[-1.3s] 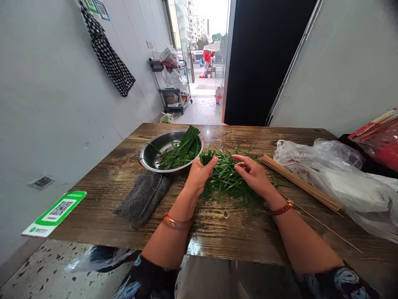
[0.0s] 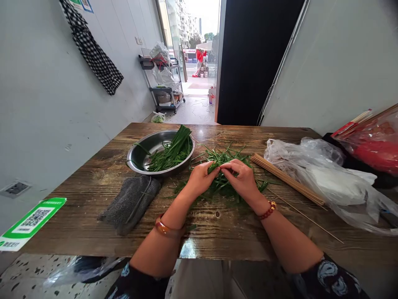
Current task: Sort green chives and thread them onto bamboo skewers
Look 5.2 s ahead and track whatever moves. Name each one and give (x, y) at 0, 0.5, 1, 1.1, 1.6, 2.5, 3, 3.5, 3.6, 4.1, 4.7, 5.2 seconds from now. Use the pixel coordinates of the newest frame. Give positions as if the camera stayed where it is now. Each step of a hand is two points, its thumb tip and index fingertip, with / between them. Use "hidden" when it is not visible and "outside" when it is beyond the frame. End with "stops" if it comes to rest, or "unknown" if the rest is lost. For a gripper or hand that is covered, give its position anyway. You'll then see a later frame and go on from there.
small bunch of green chives: (213, 168) (194, 156) (187, 155) (188, 155) (194, 157) (210, 173) (215, 175) (207, 165) (207, 166) (202, 159) (216, 171) (200, 158)
loose pile of green chives: (224, 161) (224, 161) (221, 165) (226, 159) (221, 170) (223, 167) stops
left hand: (222, 168)/(221, 174) (206, 156)/(205, 159) (199, 153)/(196, 156) (200, 153)/(197, 155) (203, 156)/(203, 157) (212, 177)/(213, 175) (211, 180)/(213, 178) (213, 171)/(213, 171) (214, 171)/(214, 172) (211, 162)/(208, 167) (219, 175)/(217, 179) (208, 158)/(208, 163)
right hand: (222, 169)/(218, 170) (233, 164)/(231, 156) (235, 161)/(239, 165) (239, 158)/(242, 160) (248, 174)/(233, 168) (245, 158)/(239, 149) (227, 177)/(222, 176) (229, 166)/(225, 162) (228, 167)/(224, 164) (228, 167)/(225, 169) (223, 172)/(222, 176) (234, 170)/(231, 171)

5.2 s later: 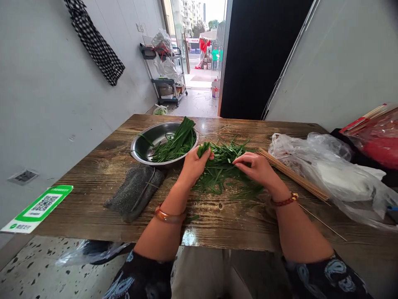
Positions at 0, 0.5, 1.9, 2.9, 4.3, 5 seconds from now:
small bunch of green chives: (203, 150) (206, 151) (270, 195) (238, 186) (253, 181) (243, 194)
single bamboo skewer: (316, 216) (316, 216) hidden (285, 203) (314, 219) (293, 214)
left hand: (211, 150)/(211, 155) (214, 150)/(210, 157) (247, 194)/(248, 191) (228, 178)/(227, 174) (238, 180)/(242, 160) (237, 174)/(238, 175)
right hand: (238, 163)/(234, 164) (234, 160)/(231, 160) (299, 187)/(292, 181) (247, 172)/(248, 174) (260, 162)/(255, 166) (248, 172)/(246, 176)

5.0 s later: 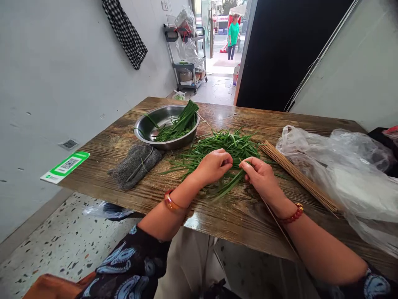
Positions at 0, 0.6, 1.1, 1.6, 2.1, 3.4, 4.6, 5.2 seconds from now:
single bamboo skewer: (273, 214) (268, 206) (268, 211) stops
right hand: (241, 164)/(240, 168) (242, 162)/(241, 167) (238, 165)/(234, 166) (237, 167)/(232, 165) (238, 167)/(232, 165) (240, 168)/(235, 156) (240, 168)/(235, 157) (239, 167)/(234, 159)

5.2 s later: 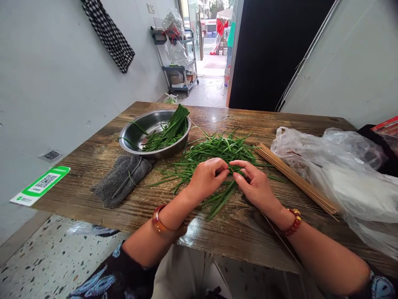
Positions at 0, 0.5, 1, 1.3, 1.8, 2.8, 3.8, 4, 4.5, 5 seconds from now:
single bamboo skewer: (267, 220) (268, 219) (274, 227) (267, 231) (269, 222) (266, 217) (267, 221) (267, 221) (267, 221) (258, 227)
left hand: (226, 170)/(226, 175) (229, 177)/(234, 180) (223, 169)/(224, 172) (226, 184)/(226, 184) (222, 168)/(221, 169) (228, 170)/(227, 172) (226, 169)/(230, 171) (226, 170)/(229, 169) (226, 172)/(230, 173) (221, 163)/(224, 164)
right hand: (235, 174)/(230, 166) (235, 173)/(234, 171) (235, 178)/(238, 181) (228, 184)/(230, 187) (232, 173)/(230, 176) (234, 173)/(229, 172) (234, 173)/(231, 162) (234, 172)/(232, 166) (234, 172)/(232, 166) (230, 176)/(230, 170)

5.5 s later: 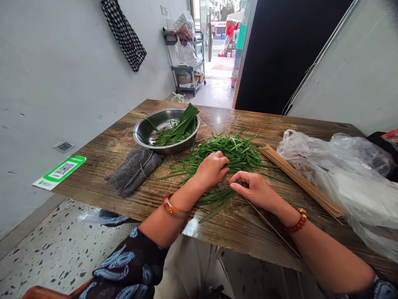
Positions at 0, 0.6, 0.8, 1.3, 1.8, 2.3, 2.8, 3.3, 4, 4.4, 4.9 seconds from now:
left hand: (227, 168)/(229, 166) (231, 163)/(233, 164) (234, 165)/(237, 165) (234, 166)/(237, 167) (233, 161)/(232, 165) (235, 166)/(233, 167) (235, 167)/(235, 168) (232, 167)/(235, 169) (233, 169)/(236, 172) (236, 172)/(240, 177) (224, 159)/(228, 159)
right hand: (231, 185)/(230, 187) (242, 167)/(239, 168) (243, 167)/(238, 165) (241, 169)/(237, 167) (241, 171)/(236, 168) (240, 171)/(236, 168) (241, 171)/(236, 168) (240, 171)/(238, 161) (240, 171)/(239, 165) (239, 170)/(239, 167) (237, 173)/(238, 174)

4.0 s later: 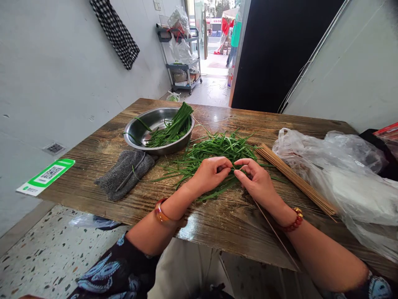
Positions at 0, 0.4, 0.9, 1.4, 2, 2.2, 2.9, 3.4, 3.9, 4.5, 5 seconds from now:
left hand: (228, 170)/(231, 173) (232, 173)/(235, 177) (219, 159)/(223, 159) (218, 163)/(221, 164) (222, 162)/(225, 164) (224, 163)/(226, 166) (223, 165)/(230, 165) (223, 165)/(231, 166) (224, 166)/(230, 166) (227, 167)/(233, 170) (230, 166)/(234, 169)
right hand: (235, 172)/(234, 166) (234, 171)/(235, 167) (232, 173)/(234, 175) (231, 175)/(232, 176) (234, 171)/(232, 169) (234, 170)/(231, 168) (235, 170)/(231, 168) (234, 170)/(232, 169) (236, 170)/(233, 161) (235, 170)/(234, 161) (236, 170)/(233, 167)

